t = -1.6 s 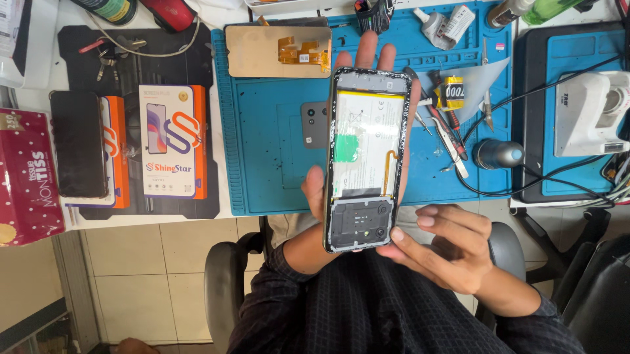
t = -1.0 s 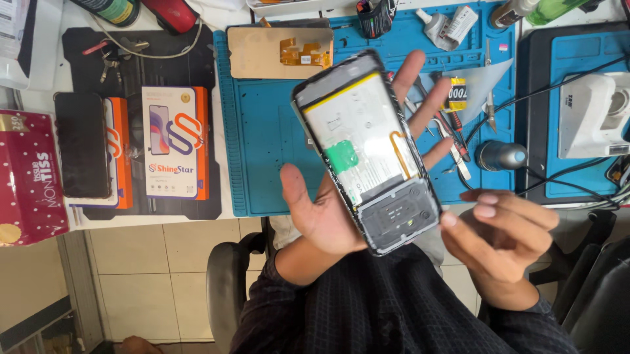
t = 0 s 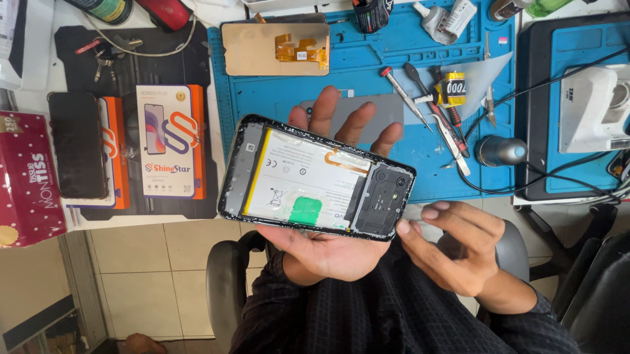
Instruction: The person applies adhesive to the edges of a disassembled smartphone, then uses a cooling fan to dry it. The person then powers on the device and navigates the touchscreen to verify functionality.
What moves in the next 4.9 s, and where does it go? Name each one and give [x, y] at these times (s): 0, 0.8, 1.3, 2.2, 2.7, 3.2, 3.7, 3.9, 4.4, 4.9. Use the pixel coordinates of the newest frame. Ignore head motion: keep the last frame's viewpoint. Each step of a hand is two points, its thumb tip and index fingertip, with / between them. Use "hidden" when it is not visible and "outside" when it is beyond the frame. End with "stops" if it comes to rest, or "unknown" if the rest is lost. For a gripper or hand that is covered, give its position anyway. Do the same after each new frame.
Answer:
opened smartphone with exposed battery: [317, 179] [327, 169] [340, 160] [379, 152] [388, 155] [382, 153] [374, 146] [365, 142] [335, 149] [318, 168]
left hand: [251, 229]/[296, 115] [250, 195]/[324, 105] [265, 164]/[355, 88] [312, 110]/[439, 106] [324, 112]/[443, 110] [315, 108]/[436, 98] [305, 105]/[430, 84] [298, 108]/[414, 83] [260, 146]/[364, 71] [239, 199]/[322, 95]
right hand: [403, 220]/[401, 226] [414, 209]/[415, 217] [445, 199]/[431, 218] [439, 200]/[428, 218] [436, 191]/[432, 196] [431, 207]/[424, 210] [423, 216]/[424, 222] [427, 217]/[425, 224] [423, 214]/[421, 214] [415, 258]/[448, 249]

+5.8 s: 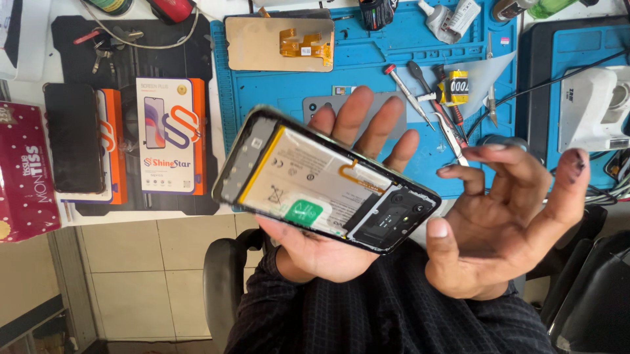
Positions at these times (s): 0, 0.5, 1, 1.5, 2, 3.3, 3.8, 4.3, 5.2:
opened smartphone with exposed battery: [325, 181] [333, 164] [330, 157] [325, 159] [307, 152] [347, 181] [381, 180] [375, 178] [375, 177]
left hand: [247, 216]/[324, 111] [251, 180]/[343, 87] [247, 172]/[329, 80] [247, 191]/[320, 91] [234, 189]/[297, 86] [267, 188]/[346, 78] [284, 136]/[426, 107] [284, 155]/[404, 103] [285, 148]/[409, 94]
right hand: [434, 215]/[578, 163] [425, 196]/[555, 141] [437, 193]/[598, 148] [405, 210]/[533, 151] [404, 245]/[424, 173] [414, 216]/[510, 180] [445, 163]/[508, 167] [424, 201]/[473, 205] [442, 165]/[514, 161]

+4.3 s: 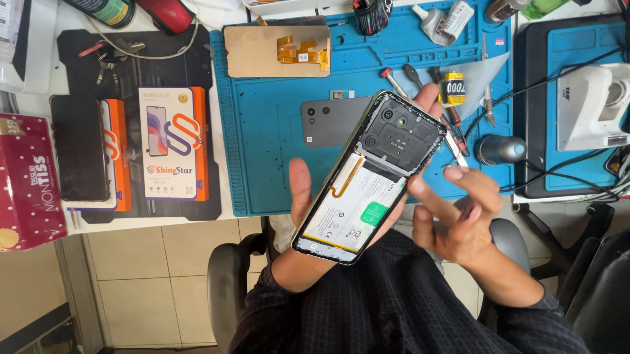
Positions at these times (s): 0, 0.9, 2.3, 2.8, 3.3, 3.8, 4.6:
opened smartphone with exposed battery: [370, 177] [371, 176] [330, 153] [314, 157] [302, 170] [308, 171] [359, 183]
left hand: [281, 156]/[397, 104] [282, 149]/[402, 95] [254, 172]/[310, 64] [258, 189]/[301, 76] [258, 224]/[257, 105] [256, 218]/[280, 95] [278, 169]/[387, 90]
right hand: [422, 201]/[467, 202] [438, 164]/[505, 158] [398, 199]/[461, 209] [398, 194]/[444, 204] [368, 239]/[419, 234] [391, 233]/[454, 205] [429, 167]/[559, 151]

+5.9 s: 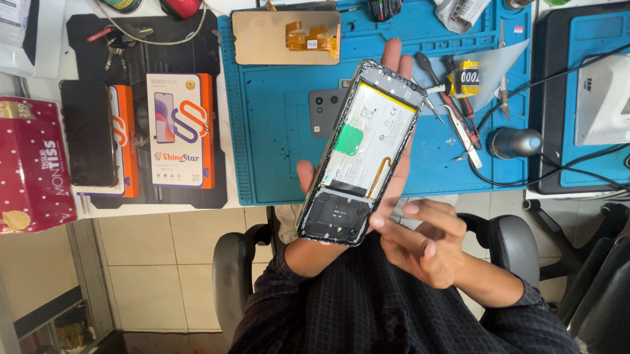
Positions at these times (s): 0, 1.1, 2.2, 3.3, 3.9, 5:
opened smartphone with exposed battery: [361, 153] [364, 155] [382, 159] [354, 146] [302, 164] [364, 168]
left hand: [291, 165]/[368, 70] [298, 161]/[376, 77] [299, 153]/[419, 72] [281, 157]/[356, 59] [273, 225]/[241, 79] [332, 119]/[390, 135]
right hand: [384, 214]/[425, 238] [388, 220]/[429, 228] [410, 206]/[455, 203] [381, 250]/[407, 235] [356, 295]/[390, 294] [398, 209]/[498, 170]

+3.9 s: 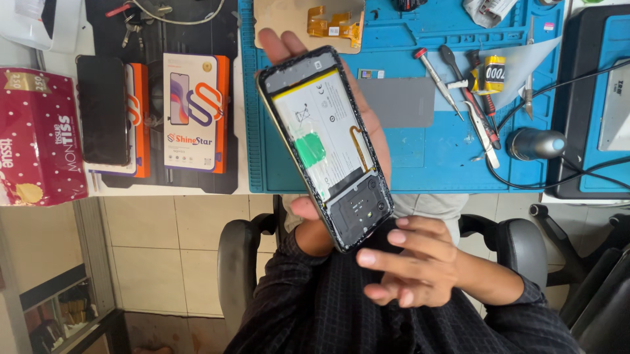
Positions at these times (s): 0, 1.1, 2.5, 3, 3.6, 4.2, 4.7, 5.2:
opened smartphone with exposed battery: [326, 148] [380, 158] [365, 164] [364, 159] [377, 152] [390, 149] [379, 150] [382, 155]
gray phone back cover: [389, 103] [389, 103] [389, 103] [389, 103] [389, 103] [379, 93] [369, 84] [359, 85]
left hand: [294, 207]/[268, 57] [351, 109]/[410, 128] [305, 95]/[392, 126] [310, 91]/[382, 114] [324, 129]/[331, 134] [332, 129]/[334, 48] [327, 110]/[333, 50] [332, 113]/[335, 62]
right hand: [367, 287]/[405, 287] [414, 204]/[534, 165] [391, 189]/[471, 143] [390, 180]/[476, 126] [401, 172]/[508, 99] [412, 177]/[495, 105] [404, 174]/[470, 102] [405, 183]/[459, 92]

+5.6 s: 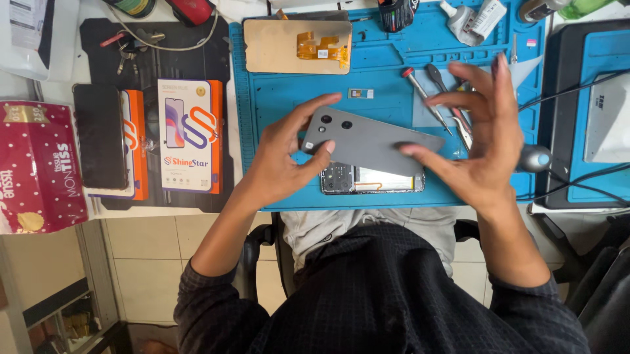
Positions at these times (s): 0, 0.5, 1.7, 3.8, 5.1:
gray phone back cover: [372, 140] [354, 138] [317, 174] [297, 147] [320, 111]
left hand: [333, 148]/[336, 98] [312, 150]/[306, 95] [277, 205]/[257, 176] [251, 183]/[230, 151] [286, 126]/[269, 84]
right hand: [409, 149]/[497, 68] [469, 86]/[485, 69] unknown

